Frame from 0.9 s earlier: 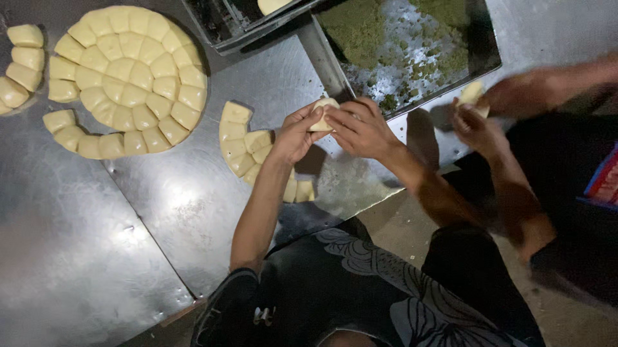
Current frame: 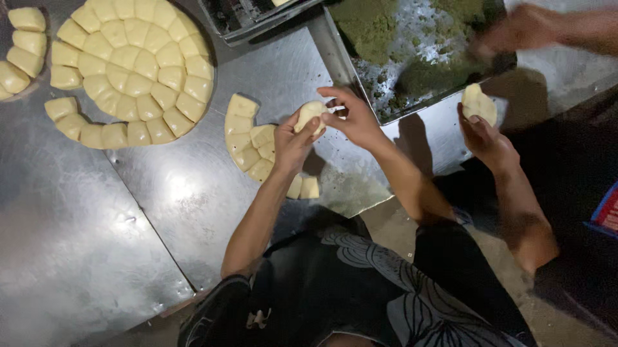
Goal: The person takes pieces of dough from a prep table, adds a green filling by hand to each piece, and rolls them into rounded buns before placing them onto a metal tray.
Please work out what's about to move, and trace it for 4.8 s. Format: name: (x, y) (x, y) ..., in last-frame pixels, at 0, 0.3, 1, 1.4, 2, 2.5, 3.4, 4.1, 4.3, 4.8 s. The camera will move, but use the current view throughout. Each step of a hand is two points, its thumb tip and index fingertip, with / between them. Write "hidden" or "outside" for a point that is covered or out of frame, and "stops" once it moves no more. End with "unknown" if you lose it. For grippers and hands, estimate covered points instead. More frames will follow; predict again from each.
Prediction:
round pale dough bun: (310, 118) (319, 143) (310, 117) (300, 133) (305, 134) (310, 126) (370, 158) (362, 159) (355, 62) outside
left hand: (319, 119)/(320, 106) (311, 128)/(310, 112) (309, 125)/(306, 106) (300, 132)/(301, 117) (301, 128)/(304, 120) (297, 126)/(304, 113) (300, 186)/(299, 170) (235, 201)/(241, 190) (212, 201)/(217, 190) (197, 193)/(204, 193)
right hand: (325, 118)/(323, 95) (319, 131)/(313, 110) (317, 119)/(327, 113) (314, 144)/(315, 132) (325, 109)/(324, 103) (302, 138)/(319, 118) (380, 161)/(411, 134) (355, 160)/(365, 148) (350, 79)/(353, 65) outside

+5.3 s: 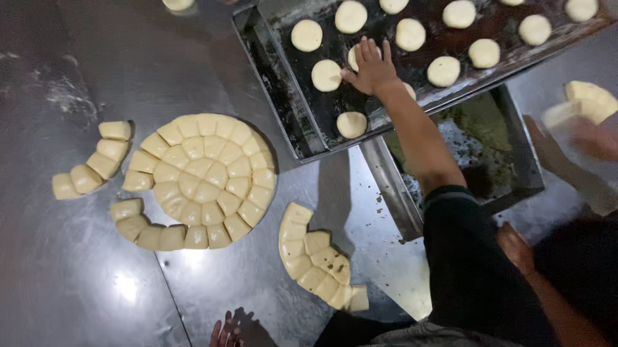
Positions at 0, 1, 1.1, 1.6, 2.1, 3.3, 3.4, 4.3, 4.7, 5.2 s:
round pale dough bun: (360, 58) (350, 22) (348, 18) hidden hidden hidden hidden hidden hidden hidden
pale yellow dough piece: (298, 214) (302, 201) (304, 204) (360, 187) (429, 205) hidden hidden (370, 228) (359, 220) (383, 181)
left hand: (231, 323)/(234, 320) (327, 226)/(304, 211) (325, 226)/(304, 210) (319, 220)/(300, 204) (347, 212)/(339, 195) (353, 250)/(363, 238) (355, 252)/(364, 239) (359, 237)/(358, 228) (341, 222)/(345, 214) (355, 176)/(365, 172)
right hand: (348, 69)/(361, 40) (291, 202)/(293, 183) (290, 205)/(293, 189) (354, 179)/(357, 167) (425, 193)/(428, 175) (356, 275)/(368, 226) (352, 276)/(363, 224) (419, 143)/(412, 134) (410, 145)/(405, 139) (455, 150)/(437, 146)

